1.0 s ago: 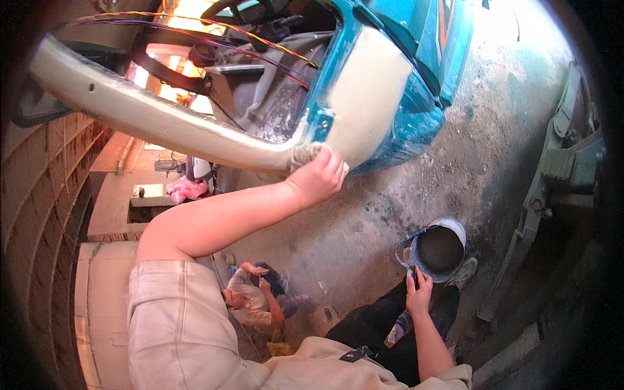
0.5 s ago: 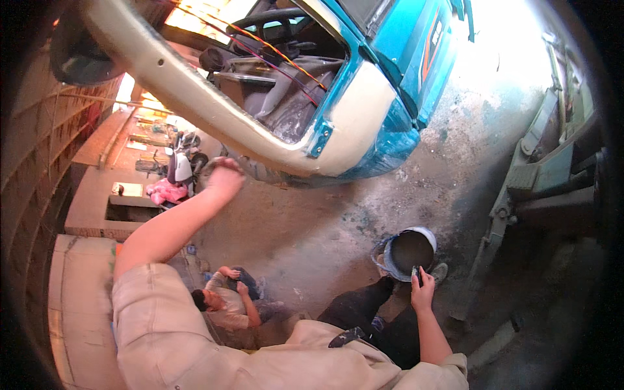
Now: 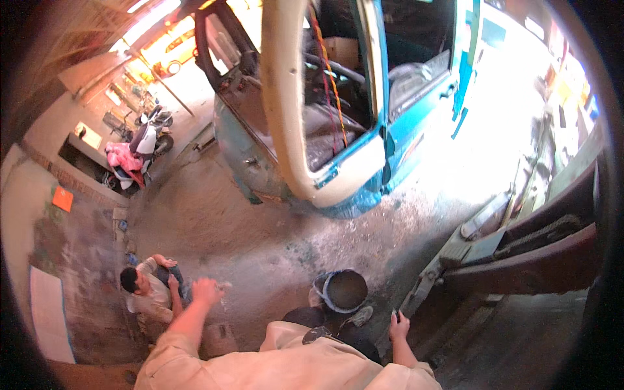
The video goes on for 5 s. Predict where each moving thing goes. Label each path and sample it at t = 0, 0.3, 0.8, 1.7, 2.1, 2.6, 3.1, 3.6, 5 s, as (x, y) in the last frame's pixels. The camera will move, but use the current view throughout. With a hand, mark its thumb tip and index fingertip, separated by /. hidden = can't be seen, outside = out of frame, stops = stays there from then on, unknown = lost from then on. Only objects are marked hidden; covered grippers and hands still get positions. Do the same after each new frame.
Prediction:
crumpled beige rag: (218, 291) (238, 341) (238, 329) (201, 338) (206, 342) (199, 334) (163, 334) (146, 334) (234, 361)
flat rectangular sanding block: (398, 317) (413, 325) (397, 329) (364, 335) (316, 318) (268, 305) (263, 311) (264, 317) (309, 309)
left hand: (222, 293)/(213, 286) (248, 325)/(242, 328) (260, 310)/(259, 312) (232, 317)/(237, 323) (225, 329)/(229, 334) (219, 321)/(231, 320) (196, 320)/(203, 310) (183, 322)/(190, 310) (250, 361)/(252, 363)
right hand: (391, 315)/(398, 310) (421, 311)/(420, 310) (435, 304)/(430, 303) (413, 308)/(408, 306) (374, 296)/(364, 291) (341, 270)/(330, 270) (330, 262)/(318, 264) (332, 267)/(319, 269) (358, 273)/(347, 268)

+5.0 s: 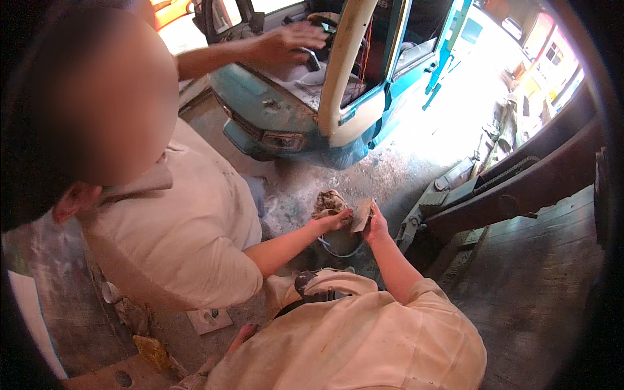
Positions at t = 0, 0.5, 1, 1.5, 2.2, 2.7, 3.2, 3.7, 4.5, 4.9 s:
flat rectangular sanding block: (362, 215) (372, 219) (363, 228) (340, 242) (340, 242) hidden hidden hidden hidden hidden
left hand: (259, 322)/(261, 325) (260, 302)/(264, 306) (255, 309)/(256, 314) (250, 310)/(252, 310) (240, 296)/(240, 294) (248, 306)/(248, 304) (283, 266)/(282, 264) (267, 239)/(272, 237) (210, 234)/(215, 227) (255, 304)/(250, 302)
right hand: (373, 201)/(362, 199) (381, 205)/(371, 201) (365, 210)/(357, 211) (367, 215)/(354, 216) (383, 231)/(384, 230) (388, 244)/(387, 242) (357, 249)/(357, 252) (336, 238)/(335, 238) (330, 253)/(340, 237) (357, 243)/(365, 238)

